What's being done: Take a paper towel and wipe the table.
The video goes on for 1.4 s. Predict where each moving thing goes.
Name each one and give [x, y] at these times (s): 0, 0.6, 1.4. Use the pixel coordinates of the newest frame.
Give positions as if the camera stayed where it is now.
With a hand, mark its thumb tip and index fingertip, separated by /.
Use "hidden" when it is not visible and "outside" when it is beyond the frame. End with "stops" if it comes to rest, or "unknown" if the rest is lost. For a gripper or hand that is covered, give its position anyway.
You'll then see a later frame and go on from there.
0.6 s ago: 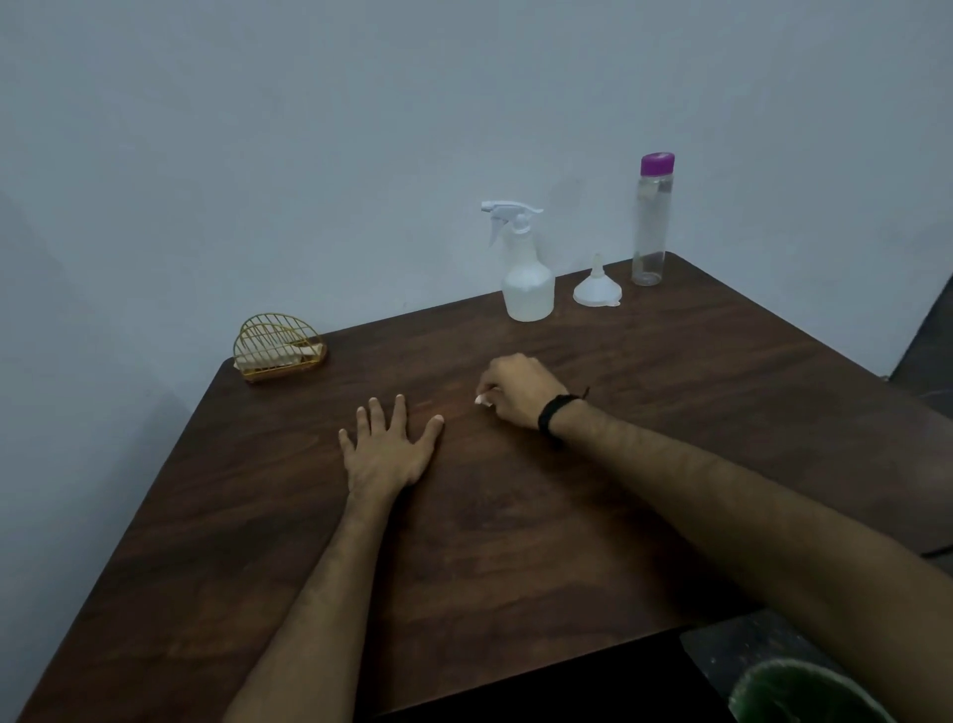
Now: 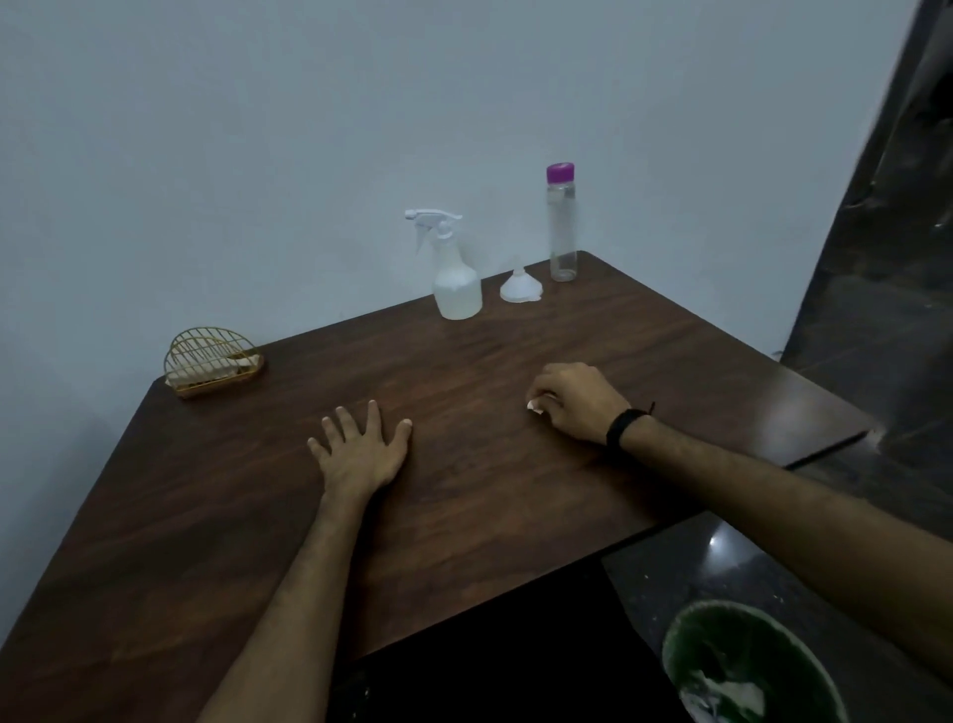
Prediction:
crumpled white paper towel: [535, 405] [771, 446] [810, 696]
left hand: [406, 420]/[369, 402] [736, 493]/[669, 443] [809, 671]/[771, 638]
right hand: [534, 399]/[531, 404] [768, 430]/[757, 417] [817, 678]/[816, 673]

